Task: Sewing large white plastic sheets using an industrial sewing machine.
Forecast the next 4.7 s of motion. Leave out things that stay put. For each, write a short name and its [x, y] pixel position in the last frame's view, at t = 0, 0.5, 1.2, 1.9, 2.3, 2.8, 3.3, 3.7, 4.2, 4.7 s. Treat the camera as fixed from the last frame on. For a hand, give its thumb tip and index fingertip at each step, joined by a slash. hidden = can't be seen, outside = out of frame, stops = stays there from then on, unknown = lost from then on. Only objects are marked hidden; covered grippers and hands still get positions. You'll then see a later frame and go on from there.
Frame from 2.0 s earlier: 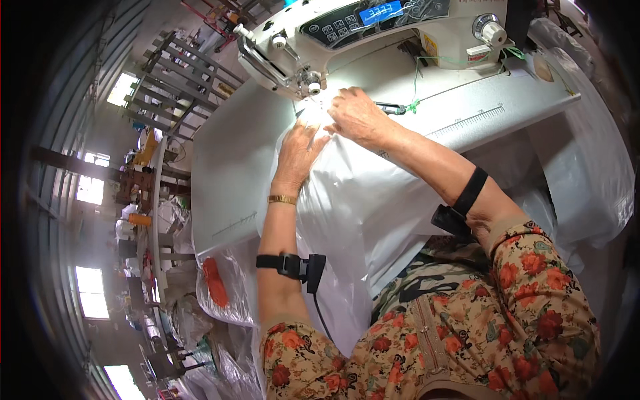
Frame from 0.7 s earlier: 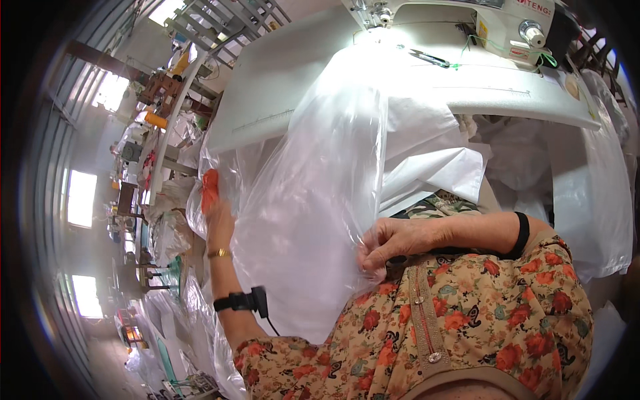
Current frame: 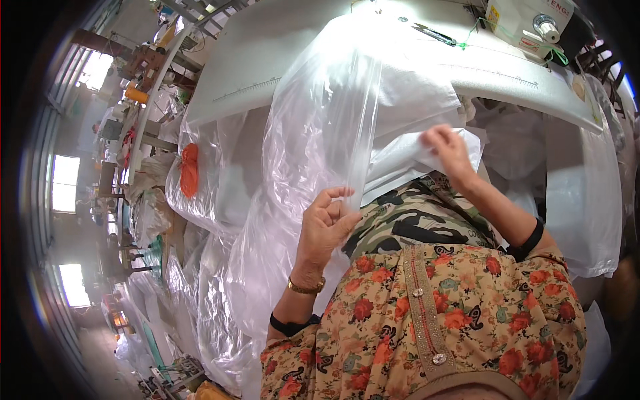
clear plastic sheet: [315, 150] [310, 161] [317, 176] [288, 149] [261, 159] [269, 192] [302, 145] [315, 104] [300, 74] [292, 74]
white woven plastic sheet: [415, 130] [404, 125] [429, 203] [369, 180] [346, 160] [353, 182] [385, 139] [396, 117] [395, 100] [405, 88]
left hand: [361, 216]/[352, 192] [337, 208]/[339, 210] [394, 233]/[391, 232] [305, 221]/[303, 217] [341, 241]/[333, 245] [353, 247]/[353, 231] [377, 226]/[386, 219] [365, 166]/[370, 169] [372, 80]/[371, 88] [384, 40]/[379, 33]
right hand: [427, 134]/[422, 136] [428, 134]/[429, 120] [405, 280]/[412, 267] [338, 177]/[342, 167] [314, 206]/[304, 193] [392, 49]/[387, 40] [384, 48]/[390, 43] [381, 51]/[390, 48] [380, 59]/[383, 43] [384, 41]/[379, 26]

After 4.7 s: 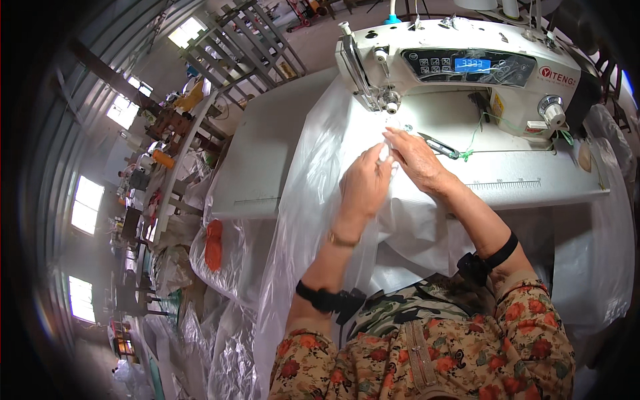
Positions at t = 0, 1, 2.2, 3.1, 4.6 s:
clear plastic sheet: [305, 195] [311, 204] [254, 246] [253, 242] [275, 285]
white woven plastic sheet: [405, 215] [408, 261] [357, 225] [361, 245] [372, 251]
left hand: [387, 161]/[383, 150] [339, 302]/[336, 296] [332, 243]/[322, 233] [296, 212]/[291, 228] [356, 291]/[362, 293]
right hand: [390, 154]/[385, 135] [448, 306]/[425, 291] [366, 279]/[384, 269] [342, 193]/[357, 184] [392, 286]/[387, 284]

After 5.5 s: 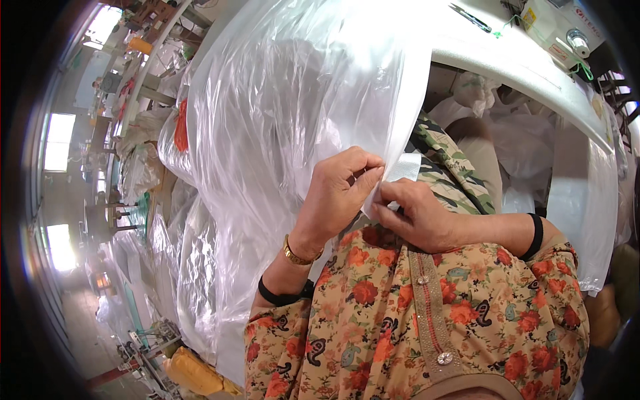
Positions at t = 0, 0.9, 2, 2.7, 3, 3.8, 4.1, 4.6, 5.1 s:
clear plastic sheet: [265, 135] [251, 52] [253, 89] [289, 19] [290, 7] [287, 45] [277, 72] [256, 29] [247, 36]
white woven plastic sheet: [380, 100] [346, 87] [360, 104] [379, 37] [370, 8] [405, 41] [397, 57] [350, 64] [367, 70]
left hand: [380, 169]/[382, 166] [343, 146]/[350, 128] [369, 186]/[380, 165] [393, 84]/[397, 89] [413, 34]/[407, 43] [423, 183]/[427, 175] [370, 138]/[368, 126] [247, 102]/[234, 103] [343, 61]/[335, 42]
right hand: [375, 209]/[383, 207] [301, 64]/[298, 55] [408, 25]/[418, 7] [408, 24]/[418, 7] [409, 22]/[415, 9] [475, 32]/[452, 7] [463, 71]/[474, 75] [385, 147]/[385, 153] [402, 124]/[402, 122]

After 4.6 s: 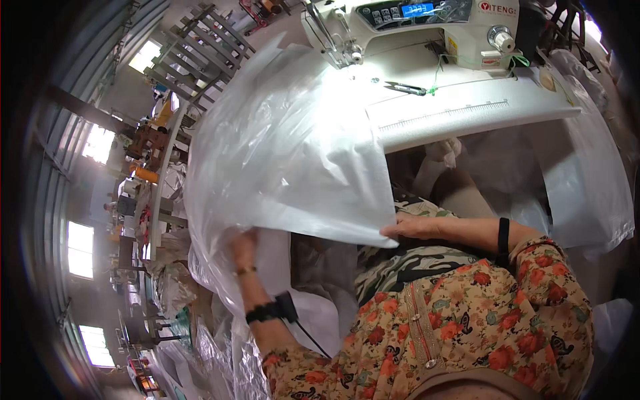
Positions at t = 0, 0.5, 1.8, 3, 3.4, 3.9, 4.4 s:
clear plastic sheet: [245, 160] [241, 183] [245, 176] [250, 192] [250, 180] [251, 173] [254, 174]
white woven plastic sheet: [330, 175] [343, 181] [346, 185] [354, 190] [354, 190] [354, 190] [363, 174]
left hand: [259, 229]/[249, 231] [320, 186]/[308, 173] [310, 191]/[309, 188] [340, 162]/[335, 146] [344, 132]/[340, 115] [341, 124]/[338, 126] [346, 119]/[344, 117]
right hand: [381, 236]/[385, 239] [388, 211]/[389, 208] [386, 220]/[390, 228] [357, 129]/[350, 124] [356, 121]/[352, 117] [370, 180]/[374, 157] [371, 267]/[375, 256]

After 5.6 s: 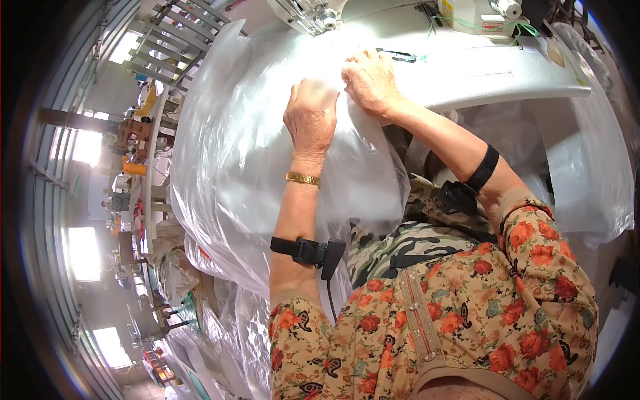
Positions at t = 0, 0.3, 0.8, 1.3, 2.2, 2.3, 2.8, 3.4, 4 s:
clear plastic sheet: [230, 155] [234, 163] [236, 146] [239, 143] [243, 167] [243, 168] [242, 164] [235, 165] [233, 151]
white woven plastic sheet: [350, 160] [354, 164] [340, 173] [344, 176] [354, 164] [354, 165] [347, 181] [329, 175] [316, 154]
left hand: [335, 95]/[331, 93] [344, 99]/[340, 97] [340, 87]/[337, 86] [348, 92]/[343, 89] [348, 102]/[345, 102] [348, 102]/[345, 102] [352, 102]/[349, 93] [354, 113]/[352, 101] [347, 114]/[347, 103]
right hand: [345, 85]/[347, 79] [355, 90]/[352, 75] [330, 157]/[330, 113] [324, 157]/[329, 112] [383, 175]/[403, 168] [383, 170]/[403, 165] [375, 189]/[387, 201] [380, 195]/[391, 197] [385, 196]/[395, 197]

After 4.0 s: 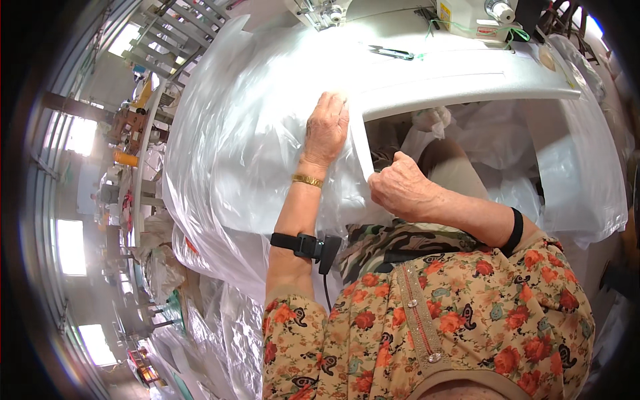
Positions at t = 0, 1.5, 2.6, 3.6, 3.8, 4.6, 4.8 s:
clear plastic sheet: [230, 140] [226, 140] [230, 157] [236, 157] [235, 155] [235, 160] [232, 161]
white woven plastic sheet: [315, 145] [283, 116] [295, 118] [299, 119] [300, 117] [294, 121] [289, 120]
left hand: [347, 109]/[347, 99] [337, 112]/[341, 115] [393, 159]/[389, 131] [381, 161]/[377, 158] [382, 161]/[378, 159] [371, 133]/[376, 133] [369, 135]/[367, 130]
right hand: [381, 193]/[391, 194] [373, 120]/[384, 135] [376, 138]/[372, 148] [377, 141]/[386, 156] [372, 140]/[384, 156] [378, 148]/[386, 158] [376, 150]/[390, 154]

